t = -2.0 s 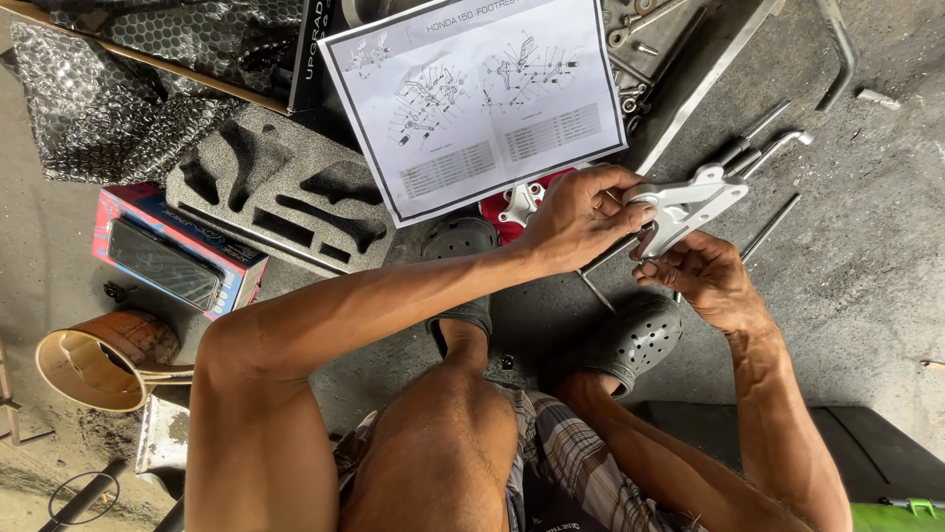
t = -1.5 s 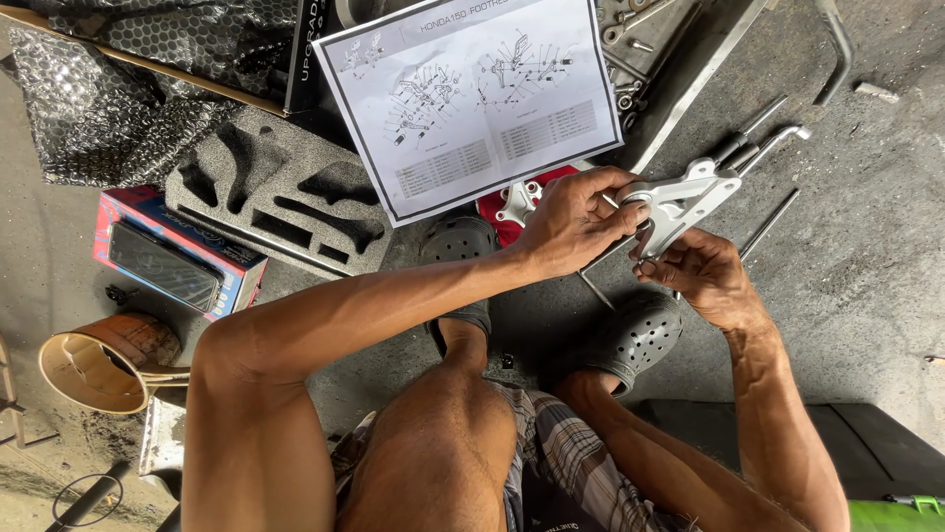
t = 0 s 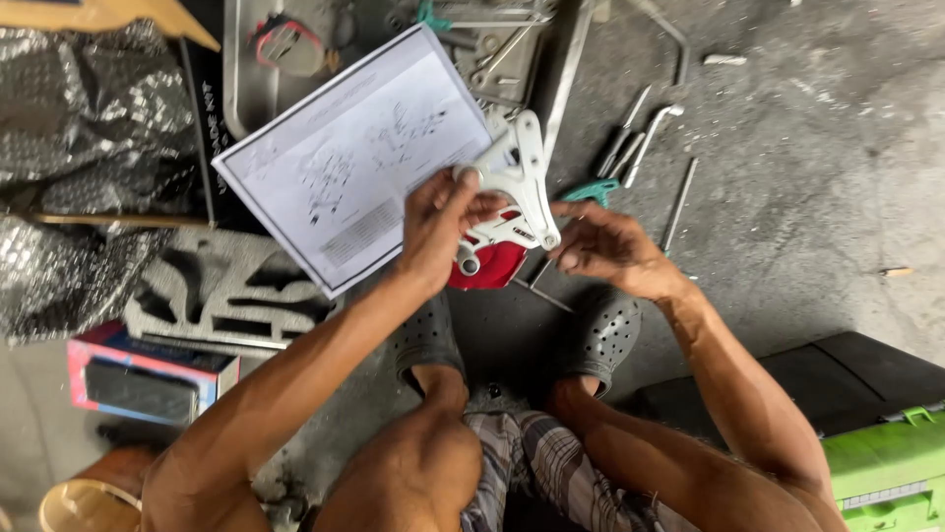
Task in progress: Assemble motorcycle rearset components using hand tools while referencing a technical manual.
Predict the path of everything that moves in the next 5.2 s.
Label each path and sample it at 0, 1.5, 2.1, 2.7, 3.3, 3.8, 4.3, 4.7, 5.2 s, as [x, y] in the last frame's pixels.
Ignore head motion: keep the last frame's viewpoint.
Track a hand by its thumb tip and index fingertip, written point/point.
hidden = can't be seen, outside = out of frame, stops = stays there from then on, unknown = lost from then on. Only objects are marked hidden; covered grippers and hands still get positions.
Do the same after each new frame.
silver triangular mounting bracket: [517, 177] [261, 301] [270, 303] [268, 302] [272, 294] [263, 292] [278, 307] [327, 305] [282, 302]
silver footrest assembly with heel guard and lever: [495, 239] [495, 239] [495, 239] [495, 239] [495, 239] [495, 239] [495, 239] [466, 239] [467, 241]
left hand: [472, 173]/[483, 178] [227, 303]/[219, 305] [242, 309]/[223, 299] [239, 314]/[233, 304] [209, 269]/[222, 280] [310, 308]/[238, 279] [321, 313]/[248, 299] [348, 322]/[314, 296] [343, 297]/[296, 287]
right hand: [565, 267]/[547, 211] [555, 238]/[548, 216] [553, 243]/[549, 219] [560, 245]/[553, 226] [554, 245]/[551, 225] [537, 250]/[531, 228] [534, 247]/[528, 224] [477, 275]/[463, 236] [447, 262]/[447, 235]

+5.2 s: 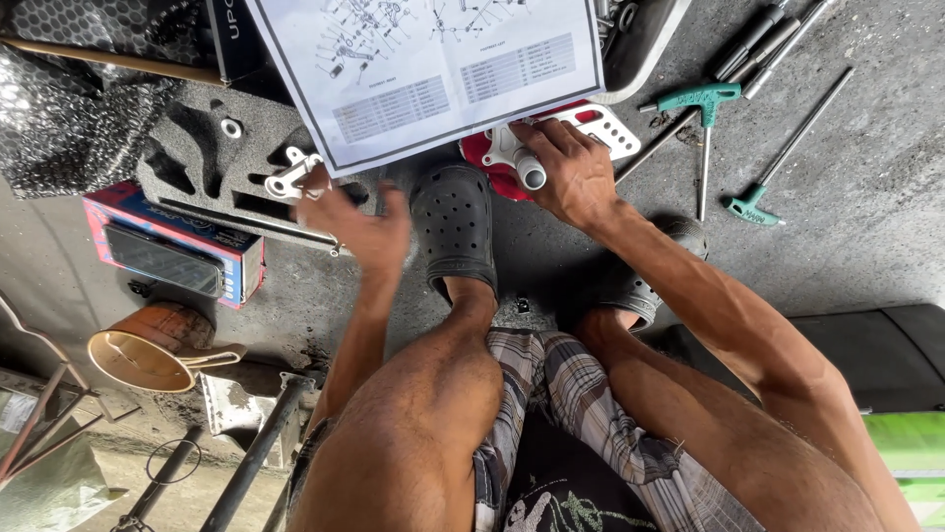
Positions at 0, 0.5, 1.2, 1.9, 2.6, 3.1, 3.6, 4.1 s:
silver footrest assembly with heel guard and lever: [539, 143] [535, 172] [573, 189] [591, 185] [628, 200] [651, 152] [648, 158] [617, 157]
left hand: [381, 189]/[329, 172] [533, 186]/[525, 132] [558, 223]/[571, 162] [580, 227]/[591, 171] [610, 236]/[576, 119] [621, 265]/[593, 171] [569, 212]/[600, 158] [619, 269]/[562, 112]
right hand: [507, 166]/[514, 132] [524, 214]/[519, 199] [583, 269]/[625, 223] [591, 226]/[593, 187] [599, 231]/[604, 213] [632, 204]/[647, 170] [632, 202]/[647, 167] [630, 186]/[662, 157]

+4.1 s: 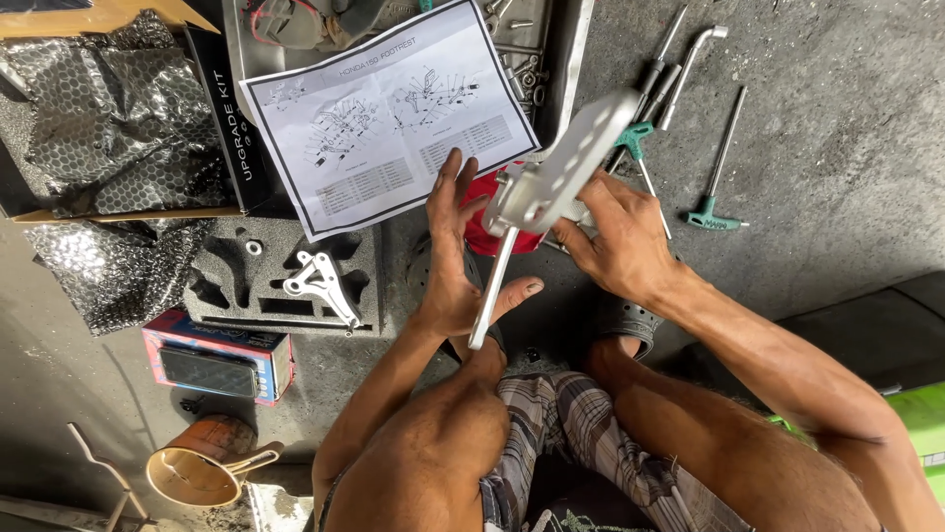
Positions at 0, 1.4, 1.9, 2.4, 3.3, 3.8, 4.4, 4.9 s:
silver footrest assembly with heel guard and lever: [532, 195] [486, 263] [433, 234] [447, 213] [456, 206] [480, 196] [489, 218] [463, 197]
large teal T-handle hex key: [632, 139] [632, 139] [632, 139] [656, 186] [548, 305] [538, 296] [552, 289] [599, 204]
left hand: [546, 280]/[453, 170] [510, 304]/[526, 275] [455, 255]/[431, 212] [457, 236]/[451, 181] [477, 233]/[492, 217] [485, 252]/[464, 193] [450, 215]/[500, 194] [472, 219]/[464, 198]
right hand: [542, 214]/[558, 186] [545, 252]/[543, 159] [656, 166]/[666, 153] [658, 199]/[652, 176] [522, 251]/[504, 265] [523, 263]/[505, 266] [512, 298]/[568, 263] [567, 181]/[586, 225]

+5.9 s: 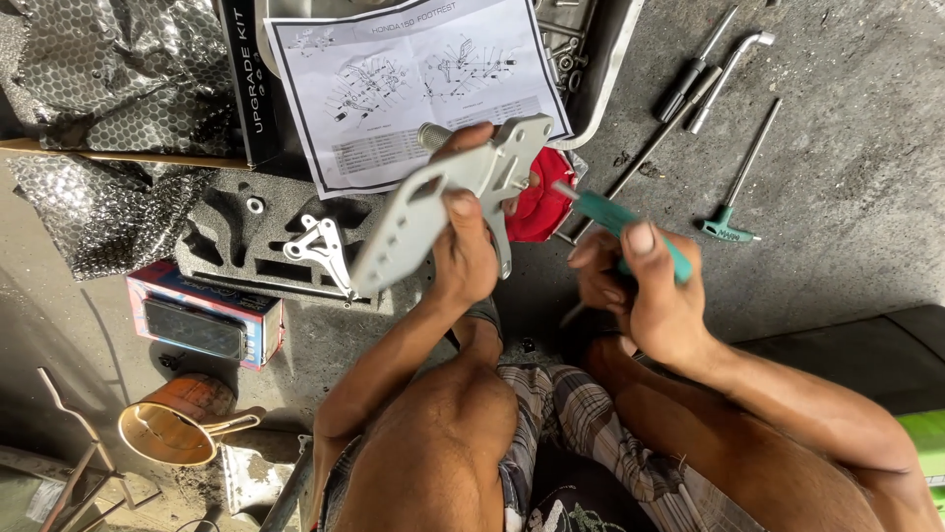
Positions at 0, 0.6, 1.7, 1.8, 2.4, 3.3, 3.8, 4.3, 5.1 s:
silver footrest assembly with heel guard and lever: [484, 174] [491, 188] [540, 230] [540, 228] [559, 256] [546, 222] [537, 196] [526, 162] [537, 195]
large teal T-handle hex key: [628, 232] [587, 277] [625, 244] [628, 241] [713, 286] [703, 235] [680, 176] [723, 156] [702, 196]
left hand: [490, 208]/[504, 155] [476, 204]/[517, 175] [563, 270]/[568, 222] [566, 274]/[569, 221] [441, 226]/[490, 158] [561, 173]/[530, 193] [518, 174]/[509, 181] [537, 225]/[559, 189] [555, 279]/[585, 224]
right hand: [635, 223]/[569, 257] [556, 275]/[619, 257] [645, 236]/[600, 242] [652, 235]/[604, 243] [699, 300]/[689, 258] [668, 191]/[689, 223] [653, 145]/[678, 188] [675, 156]/[699, 135] [596, 250]/[595, 223]

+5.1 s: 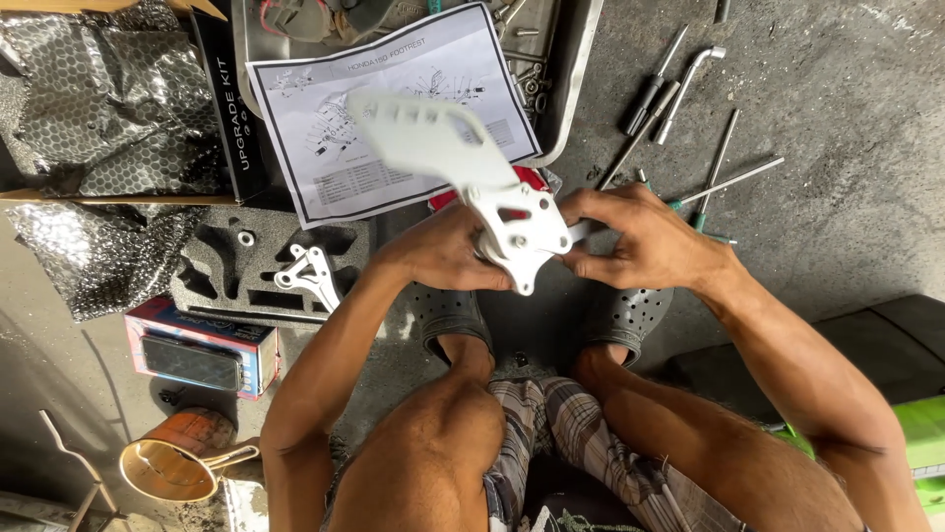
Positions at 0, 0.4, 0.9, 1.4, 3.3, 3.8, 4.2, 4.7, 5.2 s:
silver footrest assembly with heel guard and lever: [499, 210] [489, 209] [452, 231] [442, 228] [683, 164] [665, 158] [669, 148] [682, 175] [719, 127]
printed instruction sheet: [387, 118] [387, 118] [387, 118] [387, 118] [387, 118] [390, 110] [388, 105] [339, 105] [352, 116]
left hand: [523, 288]/[548, 234] [488, 203]/[511, 165] [319, 170]/[358, 170] [312, 131]/[368, 131] [433, 439]/[441, 371] [446, 204]/[456, 152] [442, 203]/[452, 155] [378, 176]/[393, 129] [394, 195]/[404, 142]
right hand: [558, 258]/[554, 233] [572, 237]/[552, 232] [548, 259]/[545, 238] [546, 289]/[542, 276] [690, 161]/[681, 163] [679, 159]/[672, 156] [687, 149]/[669, 142] [703, 172]/[680, 163] [736, 133]/[694, 129]

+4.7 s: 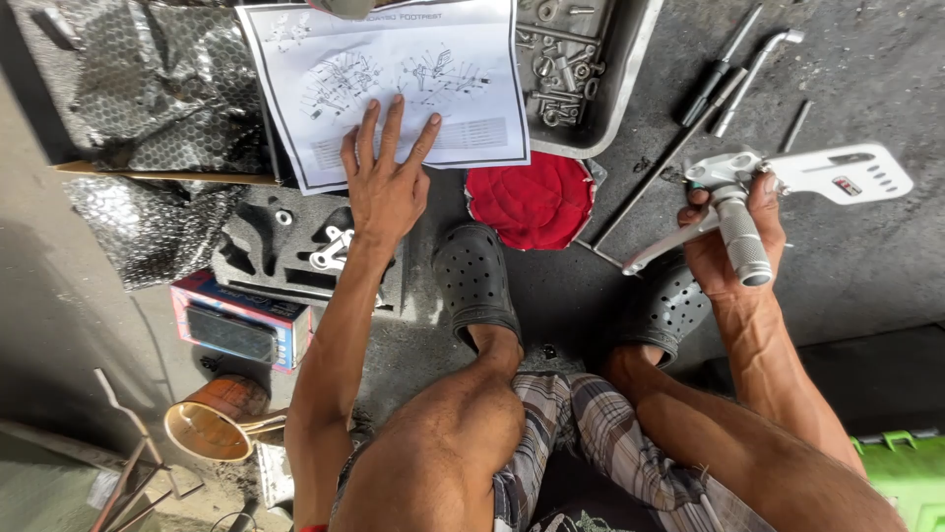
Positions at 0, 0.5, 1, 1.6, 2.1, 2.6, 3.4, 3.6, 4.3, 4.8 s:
silver footrest assembly with heel guard and lever: [746, 177] [795, 128] [769, 129] [717, 190] [768, 171] [796, 160] [805, 149] [821, 156] [866, 139] [876, 216]
printed instruction sheet: [387, 92] [401, 105] [453, 134] [453, 134] [453, 134] [261, 142] [285, 126] stops
black ribbed toe peg: hidden hidden hidden hidden hidden [512, 89] [524, 96] [540, 122] [608, 232] [624, 258]
left hand: [419, 164]/[438, 116] [435, 184]/[450, 131] [610, 246]/[604, 209] [438, 246]/[436, 231] [360, 282]/[358, 276] [290, 184]/[281, 174] [514, 108]/[521, 92] [515, 102]/[527, 93] [605, 228]/[608, 182] [618, 254]/[636, 215]
right hand: [770, 176]/[745, 164] [815, 135]/[765, 128] [798, 129]/[750, 119] [756, 159]/[757, 156] [801, 165]/[781, 150] [822, 165]/[799, 152] [834, 152]/[799, 138] [854, 157]/[814, 145] [927, 143]/[851, 114] outside/[919, 161]

